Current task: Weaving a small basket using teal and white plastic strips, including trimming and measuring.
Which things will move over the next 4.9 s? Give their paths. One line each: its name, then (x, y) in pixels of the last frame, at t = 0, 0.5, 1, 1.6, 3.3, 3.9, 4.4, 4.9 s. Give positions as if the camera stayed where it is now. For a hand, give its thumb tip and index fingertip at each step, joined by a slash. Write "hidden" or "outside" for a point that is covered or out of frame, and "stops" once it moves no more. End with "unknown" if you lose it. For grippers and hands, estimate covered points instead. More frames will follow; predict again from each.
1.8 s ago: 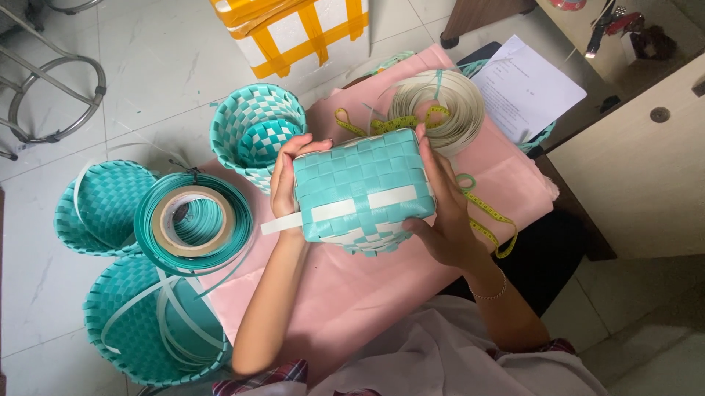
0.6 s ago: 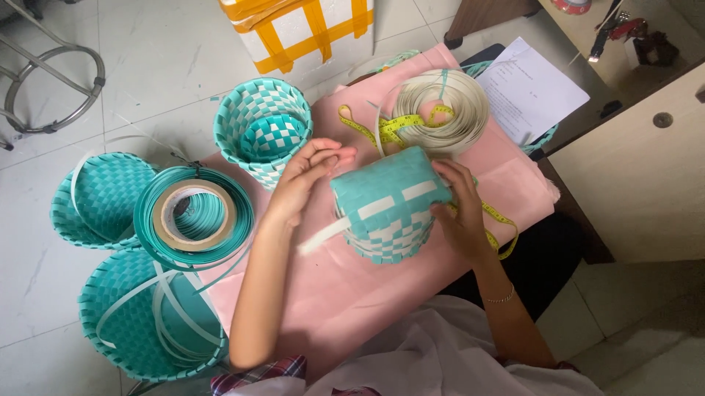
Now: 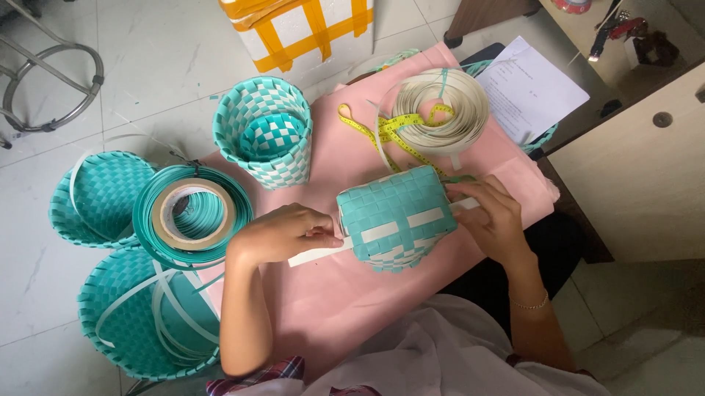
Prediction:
teal and white woven basket with rectangular base: (397, 217) (397, 217) (378, 229) (387, 229) (410, 219) (410, 219) (416, 217) (400, 218)
white plastic strip: (380, 232) (415, 221) (377, 236) (346, 241) (345, 234) stops
white plastic strip: hidden hidden hidden hidden hidden (582, 118) (594, 141) (566, 242)
left hand: (346, 238)/(330, 246) (338, 243)/(337, 248) (333, 239)/(333, 254) (227, 257)/(225, 275) (432, 378)/(471, 366) (389, 287)/(412, 254) (405, 261)/(408, 179) (370, 266)/(396, 183)
right hand: (448, 207)/(447, 183) (456, 203)/(460, 183) (372, 269)/(358, 192) (384, 265)/(369, 191) (521, 136)/(525, 138) (619, 119)/(605, 116) (648, 139)/(679, 98) outside/(690, 213)

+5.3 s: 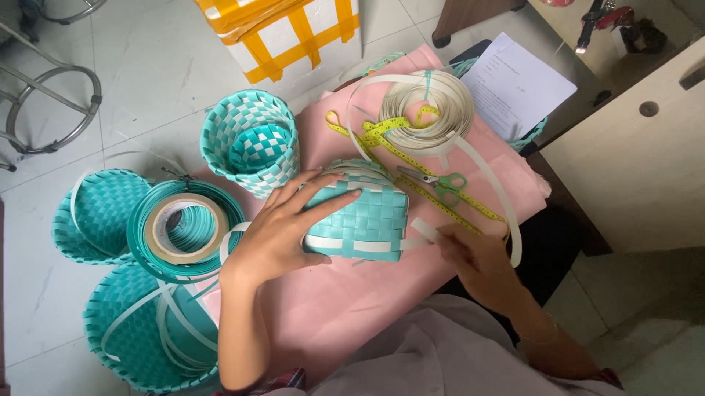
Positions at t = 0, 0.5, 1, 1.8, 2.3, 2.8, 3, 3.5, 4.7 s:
teal and white woven basket with rectangular base: (357, 213) (349, 216) (302, 225) (228, 311) (283, 258) (352, 214) (354, 215) (347, 213) (354, 215)
white plastic strip: (511, 215) (503, 220) (466, 193) (401, 234) (481, 201) (555, 204) (559, 203) (562, 197) (484, 207)
left hand: (326, 260)/(355, 194) (315, 263)/(347, 197) (288, 285)/(294, 202) (222, 337)/(196, 278) (284, 314)/(256, 232) (336, 268)/(340, 184) (335, 266)/(344, 182) (331, 266)/(341, 184) (323, 260)/(354, 183)
right hand: (446, 240)/(438, 245) (423, 244)/(421, 244) (373, 269)/(368, 272) (324, 327)/(324, 325) (447, 252)/(461, 248) (604, 276)/(596, 332) (586, 289)/(595, 327) (601, 335)/(597, 318) (424, 211)/(421, 218)

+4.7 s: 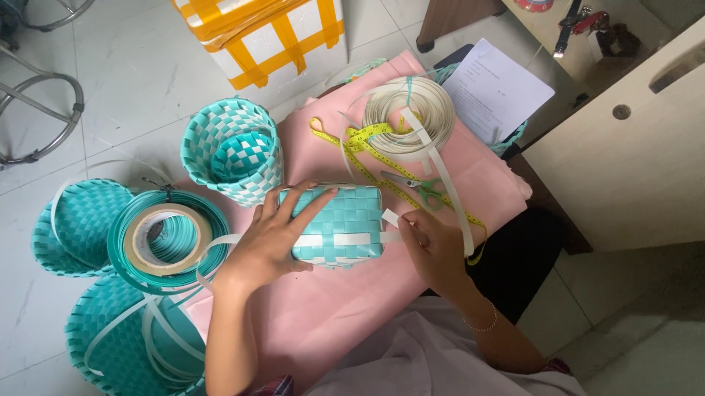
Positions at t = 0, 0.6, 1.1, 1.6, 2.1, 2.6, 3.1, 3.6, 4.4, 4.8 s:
white plastic strip: (460, 215) (457, 211) (455, 209) (453, 206) (453, 202) (455, 204) (454, 202) (456, 205) (452, 200) (452, 200)
left hand: (304, 271)/(333, 194) (304, 273)/(333, 195) (302, 274)/(334, 198) (302, 275)/(336, 202) (304, 277)/(345, 207) (304, 277)/(340, 204) (304, 277)/(343, 204) (305, 275)/(342, 202) (304, 277)/(343, 205) (304, 277)/(345, 207)
right hand: (403, 220)/(400, 226) (395, 219)/(391, 228) (397, 219)/(392, 230) (401, 227)/(394, 235) (396, 234)/(392, 244) (389, 223)/(388, 239) (403, 230)/(403, 246) (399, 229)/(399, 246) stops

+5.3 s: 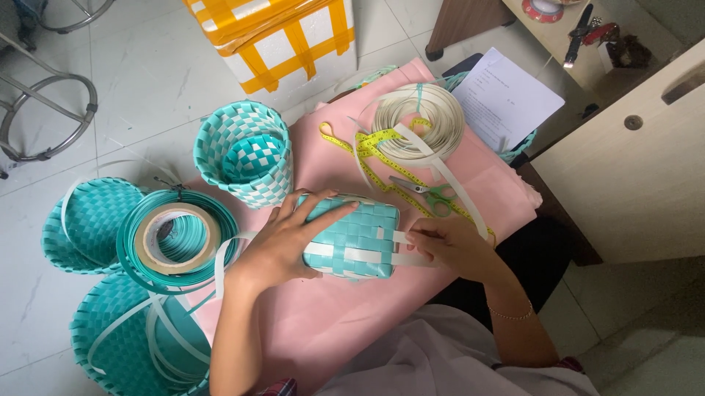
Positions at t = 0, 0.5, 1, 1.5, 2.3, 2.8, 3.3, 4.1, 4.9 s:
white plastic strip: (467, 204) (460, 202) (466, 201) (459, 202) (511, 248) (411, 237) (378, 238) (456, 259) (355, 240)
left hand: (313, 278)/(355, 210) (314, 277)/(355, 209) (314, 277)/(356, 209) (317, 279)/(359, 210) (322, 280)/(353, 206) (322, 280)/(358, 209) (318, 283)/(361, 215) (316, 283)/(355, 228) (327, 288)/(350, 214)
right hand: (411, 234)/(416, 252) (405, 232)/(411, 251) (421, 235)/(425, 254) (410, 234)/(418, 255) (533, 240)/(547, 254) (421, 252)/(411, 238) (382, 242)/(374, 234) (346, 257)/(344, 258) (355, 234)/(354, 238)

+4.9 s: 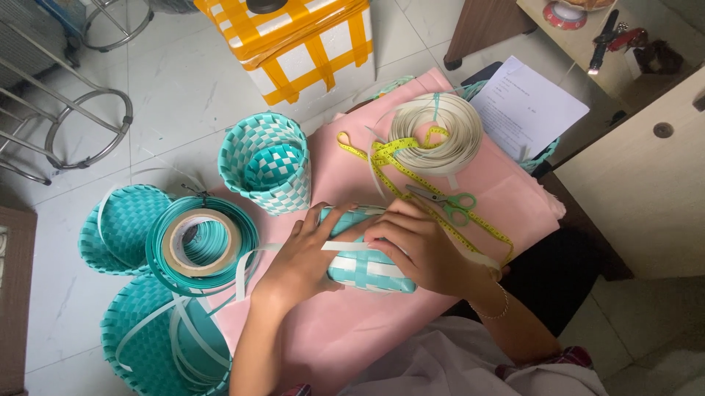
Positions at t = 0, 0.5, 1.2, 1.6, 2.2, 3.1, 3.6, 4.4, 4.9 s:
teal and white woven basket with rectangular base: (369, 251) (370, 251) (370, 251) (361, 233) (363, 235) stops
white plastic strip: (369, 246) (430, 251) (475, 241) (429, 236) (462, 222) (459, 217) (456, 220) (459, 224) (464, 232)
left hand: (342, 294)/(365, 222) (337, 290)/(354, 228) (339, 291)/(355, 231) (331, 281)/(360, 207) (333, 282)/(364, 206) (338, 288)/(359, 206) (339, 290)/(362, 210) (338, 290)/(363, 211) (339, 290)/(369, 213)
right hand: (369, 241)/(368, 245) (338, 243)/(335, 252) (373, 219)/(368, 225) (417, 238)/(411, 239) (419, 228)/(414, 226) (398, 239)/(401, 242) (398, 240)/(401, 247) (386, 236)/(394, 244) (391, 244)/(404, 248)

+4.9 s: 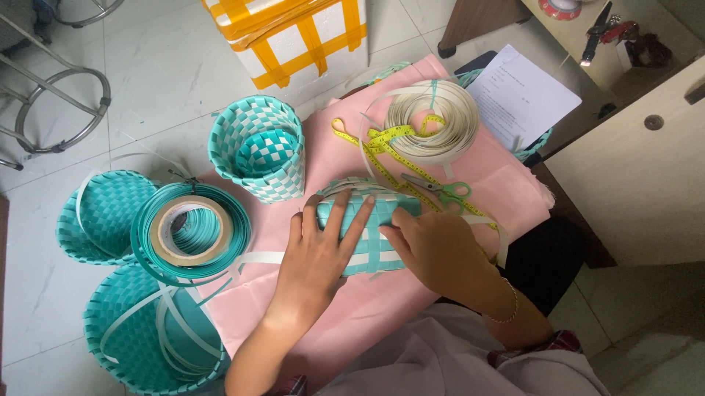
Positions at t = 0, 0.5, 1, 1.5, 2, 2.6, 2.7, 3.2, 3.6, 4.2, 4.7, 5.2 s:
teal and white woven basket with rectangular base: (366, 227) (367, 229) (369, 228) (372, 229) (374, 231) (379, 232) (379, 234) (398, 248) (399, 248) (379, 255) (382, 255) (386, 253)
white plastic strip: (471, 219) (475, 226) (469, 228) (460, 233) (463, 235) (435, 247) (447, 242) (447, 242) (442, 231) (408, 250) (365, 242) (357, 236)
left hand: (337, 278)/(370, 200) (336, 276)/(371, 205) (337, 276)/(372, 205) (338, 277)/(378, 208) (333, 256)/(387, 207) (337, 271)/(393, 211) (346, 283)/(387, 210) (382, 296)/(394, 212) (384, 234)/(365, 221) (366, 223)/(342, 231) (309, 209)/(283, 233) (283, 199)/(253, 232)
right hand: (392, 231)/(405, 235) (402, 240)/(407, 241) (396, 241)/(399, 240) (399, 253)/(403, 248) (405, 249)/(427, 260) (407, 243)/(423, 235) (419, 249)/(435, 221) (410, 301)/(434, 212) (404, 290)/(431, 215) (383, 304)/(406, 227) (397, 298)/(417, 224) (404, 295)/(415, 216)

